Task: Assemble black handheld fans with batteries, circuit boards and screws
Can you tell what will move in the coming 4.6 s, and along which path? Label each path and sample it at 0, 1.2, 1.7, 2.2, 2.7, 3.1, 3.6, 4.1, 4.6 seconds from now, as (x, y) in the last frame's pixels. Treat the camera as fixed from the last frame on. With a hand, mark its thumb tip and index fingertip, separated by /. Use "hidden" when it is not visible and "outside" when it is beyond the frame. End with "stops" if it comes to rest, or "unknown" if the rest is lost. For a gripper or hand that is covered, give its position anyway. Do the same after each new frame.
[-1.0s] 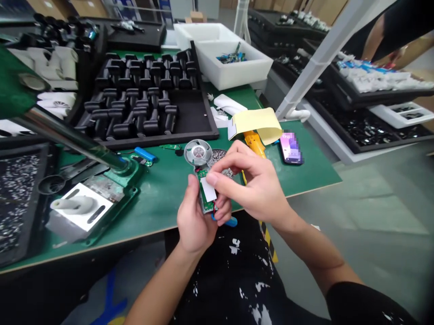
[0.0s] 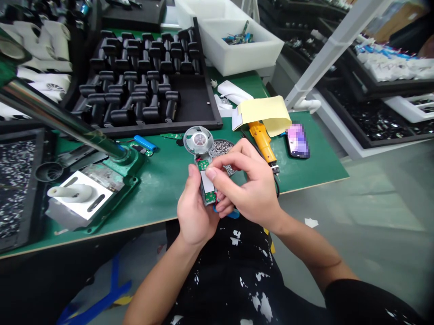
black fan body with circuit board: (204, 170) (207, 169) (211, 172) (213, 171) (215, 171) (216, 171) (216, 173) stops
white adhesive strip: (207, 181) (210, 181) (213, 184) (215, 182) (217, 183) (218, 183) (218, 186) (219, 187) (222, 185)
left hand: (192, 159)/(220, 191) (198, 165)/(225, 175) (201, 168)/(225, 187) (206, 165)/(227, 188) unknown
right hand: (210, 172)/(210, 170) (215, 176)/(211, 158) (218, 171)/(232, 177) (221, 185)/(223, 180) (225, 185)/(214, 169) (227, 184)/(217, 174) (228, 184)/(220, 182) (227, 188)/(218, 177) (224, 184)/(221, 183)

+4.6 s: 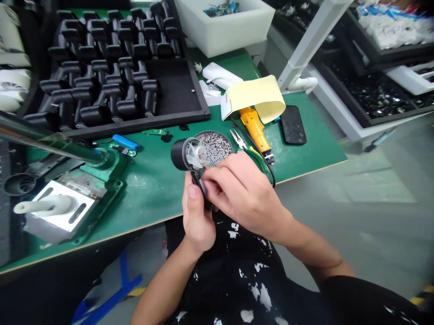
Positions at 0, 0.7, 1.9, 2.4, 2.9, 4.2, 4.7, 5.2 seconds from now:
black fan body with circuit board: (196, 174) (181, 172) (166, 188) (208, 230) (210, 228) (202, 218) (202, 221) (200, 212)
blue cylindrical battery: hidden (212, 205) (228, 191) (231, 196) (244, 201) (222, 212) (220, 211) (215, 209)
left hand: (191, 184)/(214, 183) (169, 170)/(199, 169) (182, 194)/(175, 167) (214, 212)/(221, 195) (216, 197)/(219, 190) (202, 182)/(205, 177) (204, 187)/(207, 182) (203, 187)/(206, 176)
right hand: (209, 183)/(207, 183) (223, 170)/(223, 172) (209, 194)/(204, 188) (222, 208)/(209, 193) (233, 201)/(226, 190) (233, 250)/(210, 190) (225, 245)/(206, 188) (218, 241)/(203, 186)

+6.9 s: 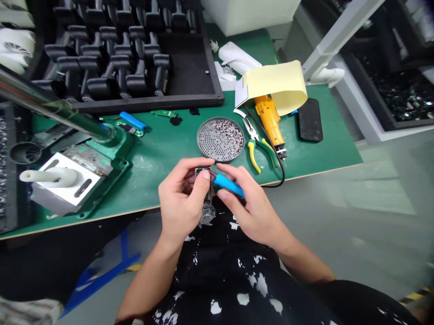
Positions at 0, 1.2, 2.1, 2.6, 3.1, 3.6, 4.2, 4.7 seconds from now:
black fan body with circuit board: (207, 199) (205, 193) (207, 199) (206, 200) (208, 198) (212, 195) stops
blue cylindrical battery: (229, 187) (218, 198) (215, 198) (215, 199) (215, 194) (217, 193) stops
left hand: (208, 171)/(213, 163) (209, 175)/(215, 161) (205, 177)/(217, 161) (205, 177)/(217, 161) (206, 176)/(220, 160) (211, 180)/(219, 157) stops
right hand: (221, 195)/(216, 169) (216, 224)/(213, 179) (212, 229)/(209, 179) (212, 227)/(212, 179) (212, 223)/(214, 175) (219, 217)/(215, 174) (220, 212)/(218, 176) (221, 213)/(216, 176)

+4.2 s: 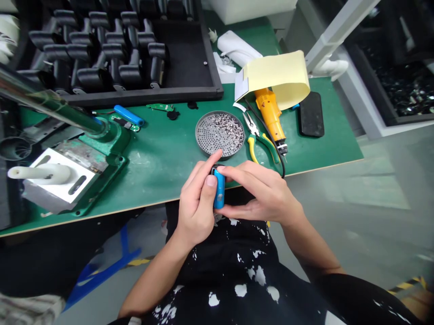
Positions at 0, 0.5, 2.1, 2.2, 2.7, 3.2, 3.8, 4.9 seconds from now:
black fan body with circuit board: (214, 191) (214, 191) hidden (224, 198) (223, 191) (215, 187) (166, 172) (30, 219)
blue cylindrical battery: (219, 189) (218, 189) hidden (226, 189) (226, 187) (219, 183) (181, 155) (61, 227)
right hand: (219, 209)/(218, 172) (221, 209)/(215, 171) (231, 206)/(226, 156) (230, 192)/(223, 160) (230, 183)/(227, 167) (221, 173)/(212, 171) (193, 136)/(182, 141) (152, 171)/(159, 173)

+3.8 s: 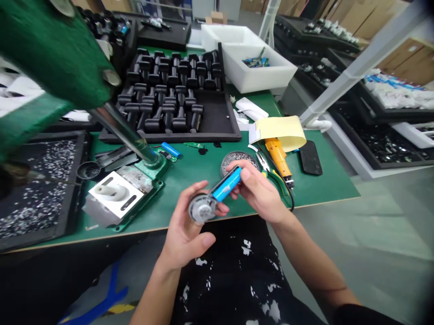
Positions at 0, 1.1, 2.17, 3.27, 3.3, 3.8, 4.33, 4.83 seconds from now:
black fan body with circuit board: (216, 196) (128, 223) outside (183, 206) (184, 206) (191, 202) (213, 195) (258, 211)
blue cylindrical battery: (227, 184) (145, 231) outside (193, 221) (194, 221) (199, 214) hidden hidden
black fan cover with grille: hidden hidden outside (226, 218) (226, 218) (228, 203) (223, 196) (262, 213)
left hand: (217, 227)/(208, 183) (147, 220)/(152, 221) outside (177, 207)/(203, 207) (179, 208)/(203, 208) (188, 199)/(210, 201) (216, 198)/(221, 188) (270, 228)/(266, 214)
right hand: (238, 173)/(224, 174) (203, 194)/(201, 196) (182, 218)/(183, 223) (226, 234)/(230, 209) (226, 234)/(230, 209) (230, 218)/(232, 197) (234, 217)/(224, 204) (275, 179)/(246, 198)

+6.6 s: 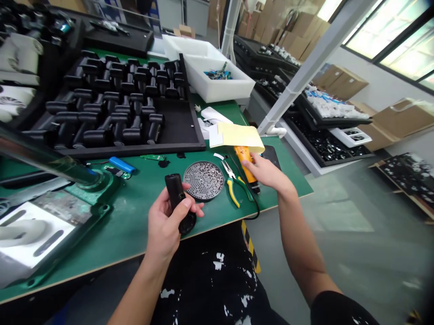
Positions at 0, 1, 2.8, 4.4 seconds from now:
black fan body with circuit board: (180, 203) (238, 142) (165, 223) (173, 219)
orange electric screwdriver: (245, 163) (265, 175) (236, 142) (220, 162)
yellow backing sheet: (237, 136) (247, 141) (208, 145) (208, 145)
left hand: (191, 197)/(188, 187) (237, 149)/(236, 141) (180, 224)/(174, 207) (186, 224)/(179, 205)
right hand: (243, 160)/(245, 159) (267, 185)/(266, 176) (226, 161)/(209, 154) (272, 163)/(216, 156)

